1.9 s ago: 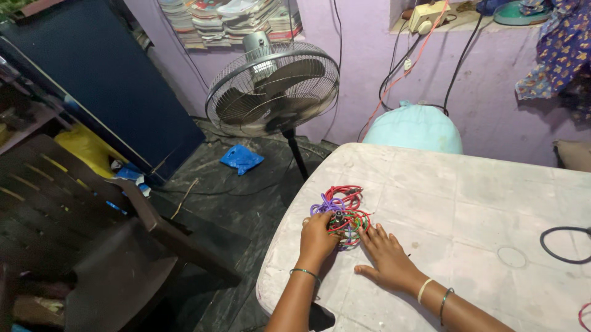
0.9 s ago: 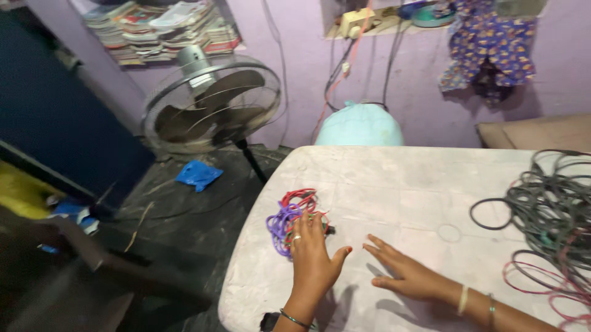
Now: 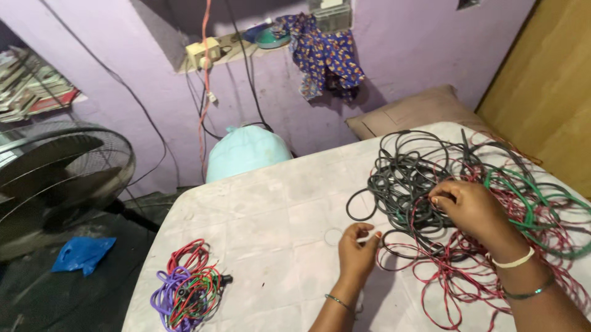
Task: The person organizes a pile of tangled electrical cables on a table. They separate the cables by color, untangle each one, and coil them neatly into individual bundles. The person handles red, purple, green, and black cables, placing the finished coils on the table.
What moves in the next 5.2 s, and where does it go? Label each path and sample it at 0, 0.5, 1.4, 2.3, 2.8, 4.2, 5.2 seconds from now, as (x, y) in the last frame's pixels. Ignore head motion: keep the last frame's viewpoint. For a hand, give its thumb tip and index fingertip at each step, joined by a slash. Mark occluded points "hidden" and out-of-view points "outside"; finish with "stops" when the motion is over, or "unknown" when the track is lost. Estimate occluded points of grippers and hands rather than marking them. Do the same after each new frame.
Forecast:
green cable with jack plugs: (528, 205) (560, 199) (468, 205) (448, 212) (466, 202) (460, 221) (408, 225)
left hand: (378, 235)/(371, 230) (381, 225)/(377, 223) (337, 200)/(342, 200) (332, 203)/(329, 201) (376, 236)/(385, 246) (345, 225)/(374, 228) (374, 215)/(378, 214)
right hand: (434, 200)/(433, 195) (486, 174)/(486, 173) (393, 285)/(370, 287) (370, 247)/(366, 240) (407, 203)/(405, 200) (391, 224)/(388, 223) (397, 250)/(378, 233)

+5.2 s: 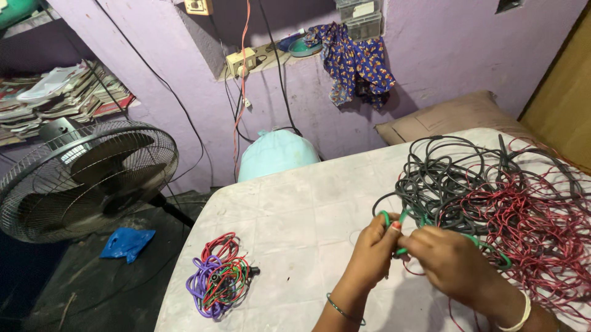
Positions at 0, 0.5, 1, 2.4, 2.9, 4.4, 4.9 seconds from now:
green cable with jack plugs: (434, 235) (409, 236) (375, 227) (352, 226) (365, 231) (379, 243) (378, 241)
left hand: (400, 223)/(404, 222) (393, 236)/(398, 237) (356, 233)/(365, 226) (313, 209)/(324, 202) (333, 209)/(343, 203) (385, 224)/(374, 231) (375, 222)/(368, 226)
right hand: (423, 260)/(403, 241) (423, 225)/(423, 213) (399, 238)/(402, 214) (400, 255)/(392, 240) (404, 241)/(399, 241) (383, 288)/(373, 273) (392, 264)/(383, 244)

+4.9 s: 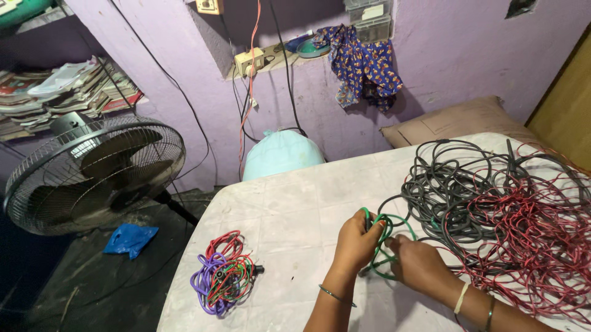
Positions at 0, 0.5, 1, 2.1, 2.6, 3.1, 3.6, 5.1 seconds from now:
green cable with jack plugs: (384, 242) (381, 245) (373, 178) (375, 231) (385, 243) (427, 245) (412, 236) (416, 246)
left hand: (382, 222)/(376, 226) (374, 229)/(360, 230) (304, 212)/(305, 223) (330, 203)/(331, 212) (362, 215)/(365, 217) (409, 231)/(414, 245) (399, 236)/(404, 237) (395, 217)/(405, 238)
right hand: (398, 265)/(389, 244) (404, 253)/(394, 239) (496, 180)/(504, 178) (427, 261)/(418, 257) (389, 290)/(388, 278) (436, 200)/(435, 202) (425, 212)/(426, 214) (419, 231)/(425, 218)

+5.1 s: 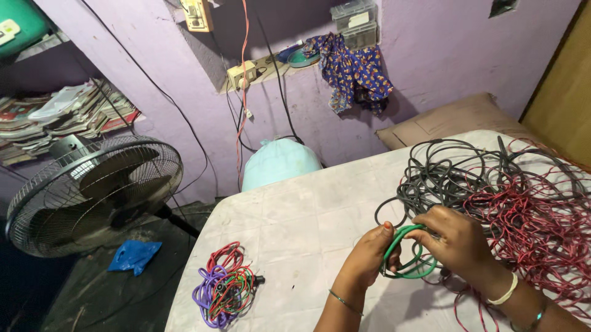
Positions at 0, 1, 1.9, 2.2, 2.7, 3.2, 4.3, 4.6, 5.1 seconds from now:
green cable with jack plugs: (409, 251) (418, 273) (394, 248) (414, 253) (383, 238) (353, 229) (396, 232) (407, 233) (410, 236)
left hand: (388, 222)/(399, 242) (386, 255)/(415, 250) (384, 228)/(387, 232) (402, 231)/(407, 240) (371, 228)/(371, 227) (345, 212)/(342, 217) (404, 232)/(395, 233) (409, 230)/(409, 226) (408, 238)/(407, 234)
right hand: (411, 235)/(416, 223) (412, 254)/(395, 242) (419, 263)/(411, 253) (441, 212)/(437, 203) (429, 219)/(428, 213) (393, 295)/(383, 280) (405, 237)/(401, 230) (414, 232)/(406, 226) (415, 235)/(406, 239)

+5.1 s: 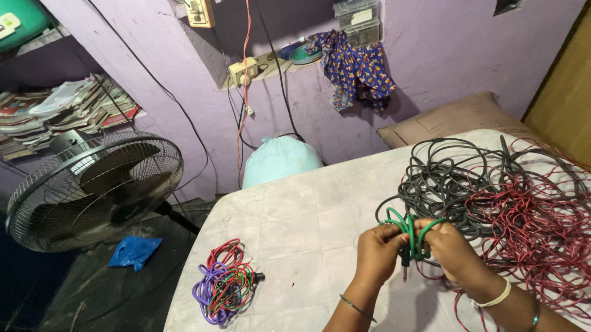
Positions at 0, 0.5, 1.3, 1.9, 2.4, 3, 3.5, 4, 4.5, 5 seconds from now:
green cable with jack plugs: (410, 234) (412, 231) (421, 229) (399, 264) (409, 231) (410, 257) (426, 217) (408, 234) (412, 234) (413, 230)
left hand: (408, 236)/(407, 232) (403, 233)/(408, 228) (405, 239)/(414, 236) (367, 226)/(370, 217) (370, 228)/(371, 229) (384, 232)/(388, 208) (370, 231)/(369, 228) (388, 233)/(387, 223) (396, 240)/(404, 230) (404, 238)/(414, 228)
right hand: (415, 233)/(406, 237) (407, 247)/(401, 234) (428, 225)/(422, 223) (399, 260)/(392, 232) (414, 232)/(405, 220) (411, 255)/(402, 248) (429, 215)/(427, 213) (417, 228)/(411, 223) (413, 226)/(412, 220) (417, 226)/(416, 216)

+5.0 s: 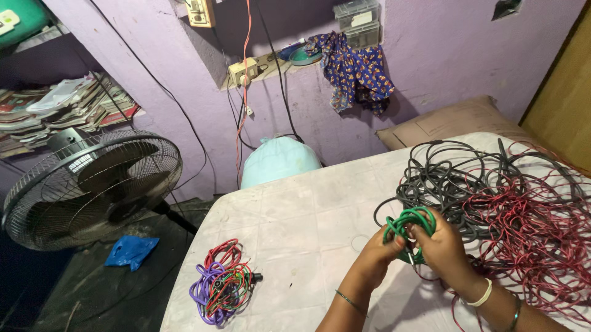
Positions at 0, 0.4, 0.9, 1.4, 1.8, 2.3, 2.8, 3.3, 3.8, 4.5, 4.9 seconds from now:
green cable with jack plugs: (410, 231) (409, 229) (405, 236) (414, 226) (416, 223) (420, 216) (412, 228) (383, 230) (345, 259) (228, 307) (232, 297)
left hand: (401, 238)/(411, 229) (415, 258)/(409, 236) (403, 250)/(407, 246) (412, 246)/(396, 239) (409, 246)/(401, 240) (417, 252)/(410, 261) (407, 239)/(395, 223) (373, 219)/(367, 211) (338, 265)/(322, 254) (252, 316)/(235, 287) (256, 320)/(240, 281)
right hand: (414, 226)/(413, 217) (413, 226)/(412, 218) (405, 232)/(401, 224) (418, 219)/(418, 212) (418, 218)/(419, 215) (431, 209)/(434, 201) (416, 217)/(417, 214) (391, 245)/(391, 223) (363, 270)/(365, 233) outside (366, 330)/(343, 300)

